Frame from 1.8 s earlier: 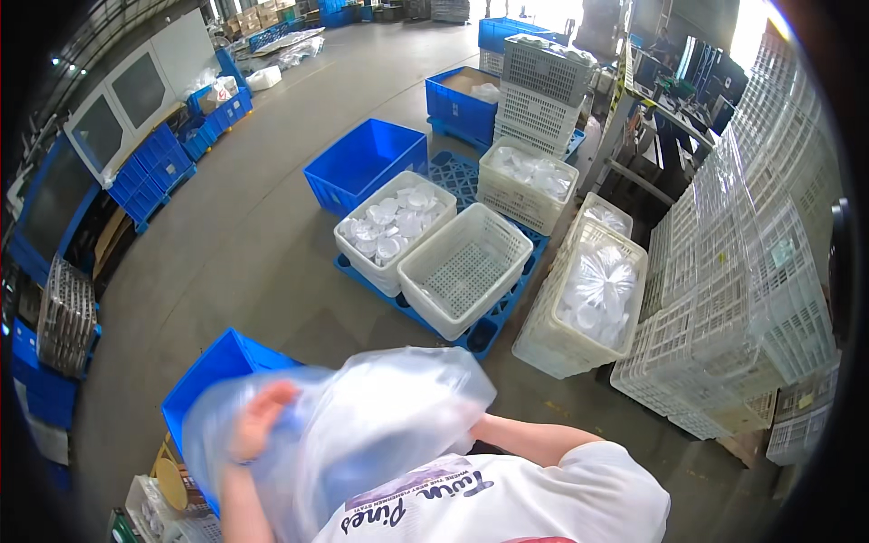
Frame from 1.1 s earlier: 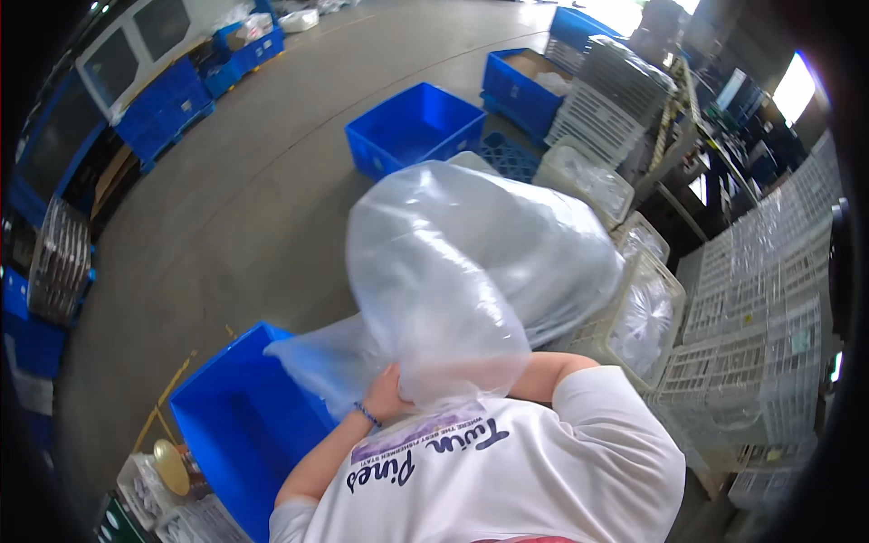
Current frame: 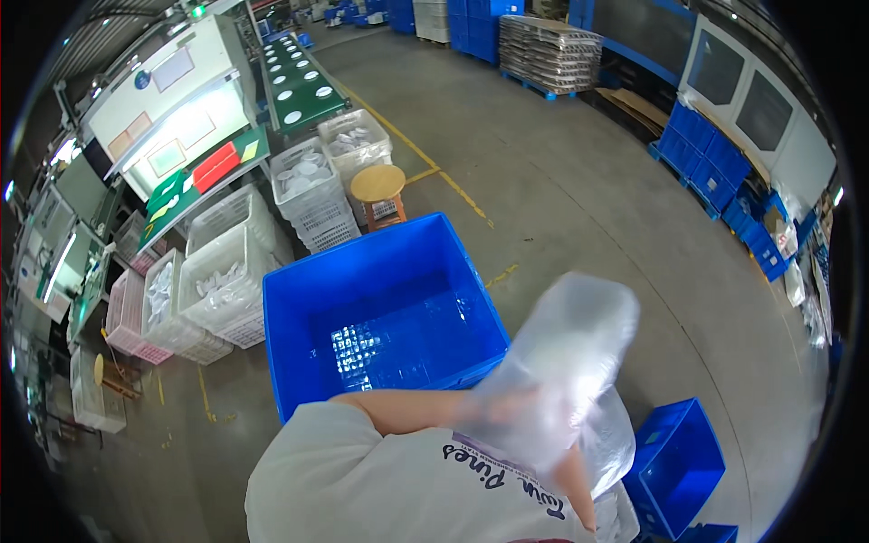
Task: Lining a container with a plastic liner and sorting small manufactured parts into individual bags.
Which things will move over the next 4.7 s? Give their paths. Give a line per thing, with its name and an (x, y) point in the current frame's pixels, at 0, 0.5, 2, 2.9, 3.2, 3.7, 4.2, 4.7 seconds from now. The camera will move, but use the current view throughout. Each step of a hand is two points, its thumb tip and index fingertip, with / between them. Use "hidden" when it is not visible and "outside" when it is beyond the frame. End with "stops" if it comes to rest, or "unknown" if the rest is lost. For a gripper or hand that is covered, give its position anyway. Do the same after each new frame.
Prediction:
crumpled clear plastic bag: (563, 373) (528, 324) (244, 478) (142, 388) (112, 378) (99, 345) (108, 307) (120, 295)
left hand: (523, 413)/(529, 391) (507, 373)/(514, 350) (235, 488)/(236, 482) (116, 412)/(115, 413) (112, 390)/(117, 382) (107, 357)/(108, 352) (108, 322)/(112, 317) (123, 306)/(122, 306)
right hand: (563, 405)/(546, 394) (533, 403)/(577, 362) (259, 493)/(250, 482) (147, 403)/(148, 403) (116, 389)/(112, 388) (98, 341)/(93, 323) (106, 314)/(108, 315) (129, 280)/(132, 282)

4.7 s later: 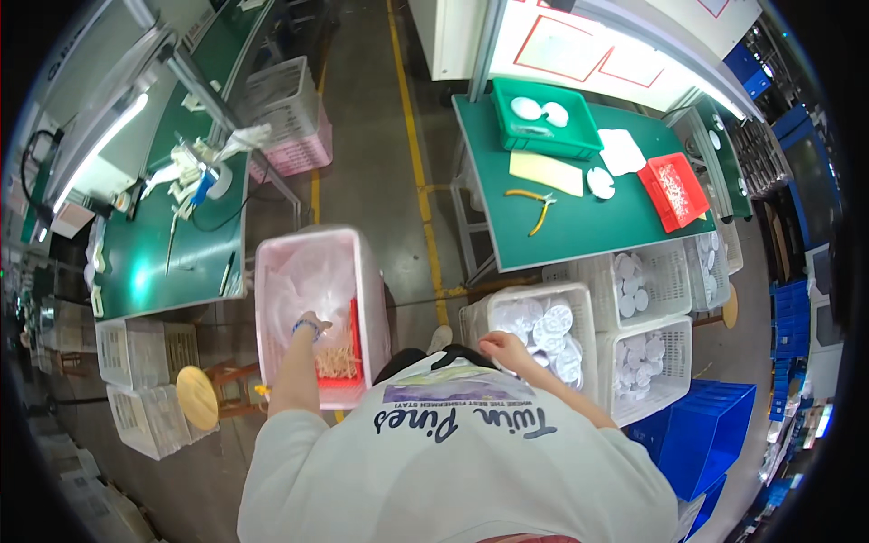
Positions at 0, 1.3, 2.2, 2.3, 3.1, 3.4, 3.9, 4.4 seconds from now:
crumpled clear plastic bag: (310, 285) hidden hidden hidden hidden (313, 307) stops
large clear plastic liner: hidden (461, 112) (399, 140) (396, 145) (289, 135) (272, 132) (258, 123) (282, 103)
left hand: (329, 321)/(311, 307) (366, 180)/(368, 179) (361, 156)/(363, 157) (320, 167)/(327, 167) (227, 241)/(228, 240) (232, 187)/(231, 184) (236, 178)/(238, 174) (227, 180)/(229, 177)
right hand: (484, 344)/(480, 342) (433, 135)/(439, 131) (371, 92)/(366, 87) (380, 90)/(376, 86) (300, 59)/(298, 59) (293, 114)/(269, 106) (271, 79)/(272, 88) (264, 71)/(268, 78)

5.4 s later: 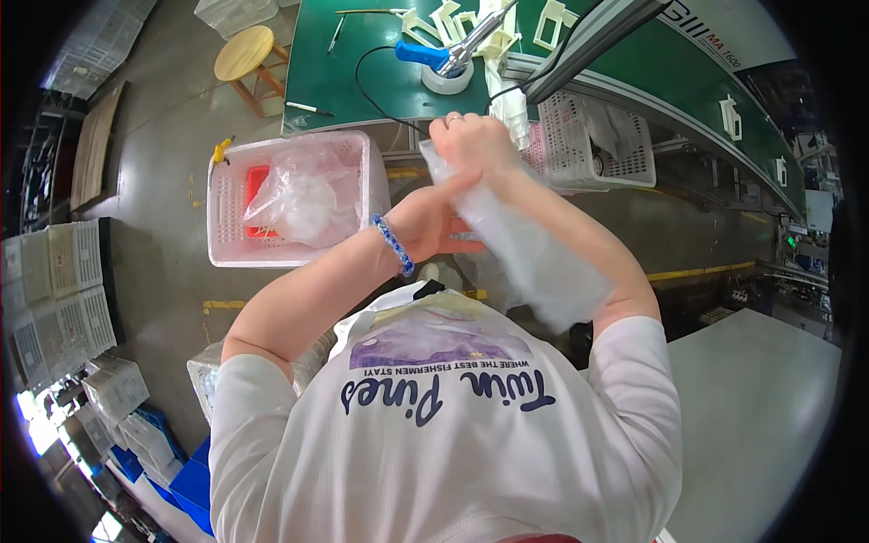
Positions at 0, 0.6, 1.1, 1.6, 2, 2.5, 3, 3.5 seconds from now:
large clear plastic liner: (527, 247) (476, 209) (454, 205) (329, 236) (226, 285) (161, 339) (163, 286) (135, 344)
left hand: (471, 171)/(488, 189) (441, 261)/(449, 253) (348, 223)/(356, 223) (136, 242)/(140, 234) (57, 314)/(59, 306) (108, 383)/(113, 380) (181, 327)/(188, 322) (123, 382)/(123, 380)
right hand: (448, 144)/(452, 139) (483, 101)/(485, 104) (495, 103)/(498, 98) (506, 156)/(499, 146) (525, 191)/(523, 181) (418, 99)/(415, 85) (122, 209)/(120, 208) (149, 327)/(151, 325)

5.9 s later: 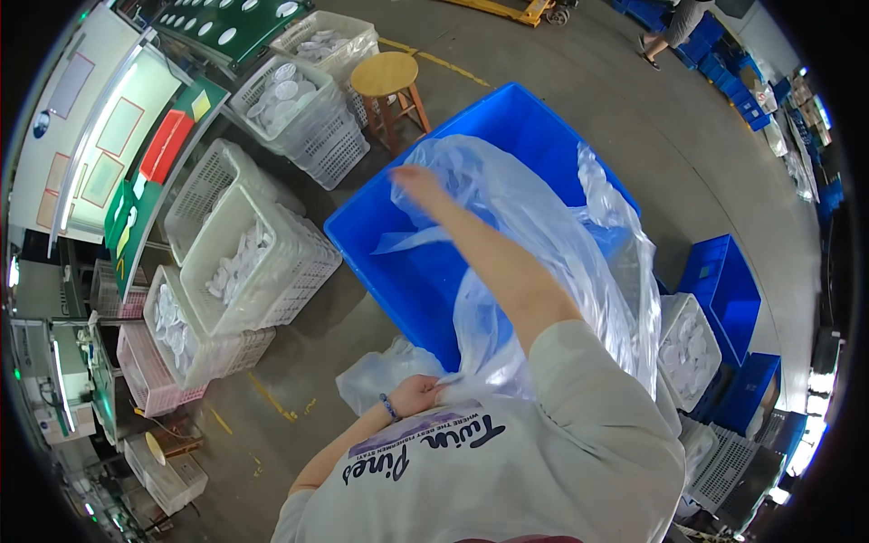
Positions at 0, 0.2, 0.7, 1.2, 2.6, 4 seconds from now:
large clear plastic liner: (530, 258) (541, 259) (514, 304) (535, 274) (440, 208) (417, 141)
left hand: (448, 391)/(451, 390) (432, 383)/(439, 382) (429, 434)/(437, 421) (432, 389)/(446, 363) (465, 256)/(468, 262) (418, 213)/(421, 211)
right hand: (426, 186)/(426, 177) (435, 311)/(422, 277) (605, 320)/(596, 316) (577, 115)/(559, 121) (574, 123)/(573, 124) (424, 134)/(426, 139)

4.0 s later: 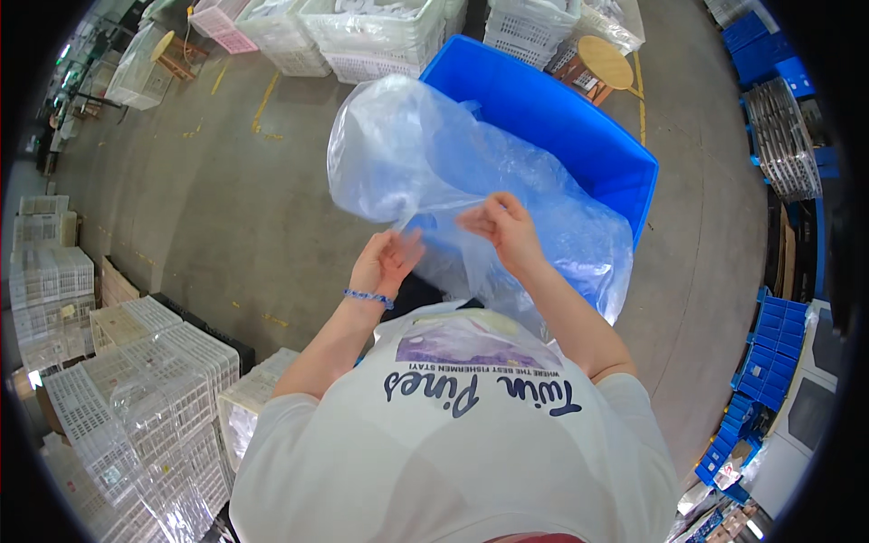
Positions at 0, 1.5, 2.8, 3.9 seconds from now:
large clear plastic liner: (475, 197) (534, 227) (486, 192) (536, 204)
left hand: (391, 231)/(393, 233) (537, 179)/(519, 90) (326, 145)/(350, 136) (409, 109)/(415, 102)
right hand: (487, 202)/(483, 205) (644, 164)/(665, 136) (597, 344)/(596, 334) (708, 289)/(710, 276)

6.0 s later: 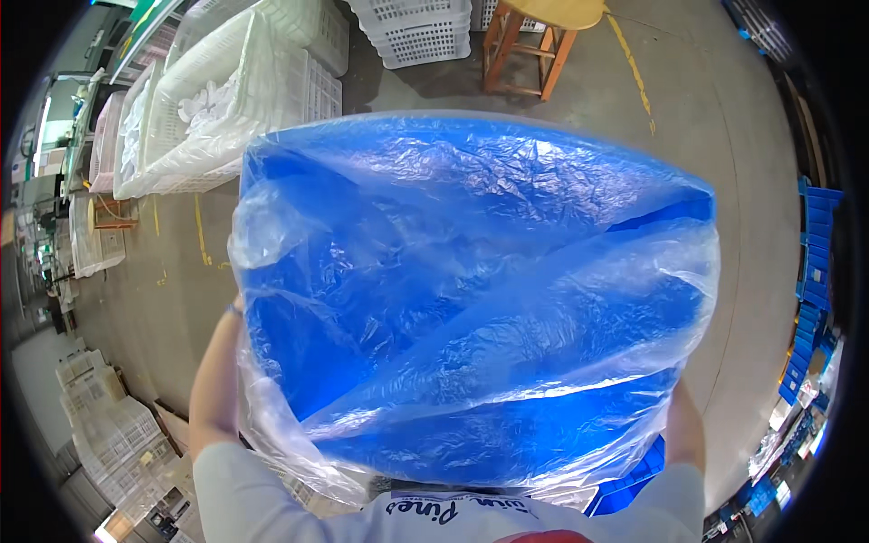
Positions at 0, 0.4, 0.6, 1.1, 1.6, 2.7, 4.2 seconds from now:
large clear plastic liner: (468, 305) (470, 309) (479, 315) (491, 352) (472, 357) (458, 340) (484, 318)
left hand: (260, 264)/(264, 261) (272, 392)/(285, 390) (263, 410)/(276, 407) (279, 425)/(295, 412) (290, 419)/(300, 412) (479, 447)/(466, 429) (472, 459)/(473, 454)
right hand: (678, 400)/(677, 394) (620, 445)/(618, 439) (625, 445)/(621, 442) (599, 462)/(588, 463) (582, 470)/(571, 455) (455, 440)/(457, 435) (493, 441)/(492, 433)

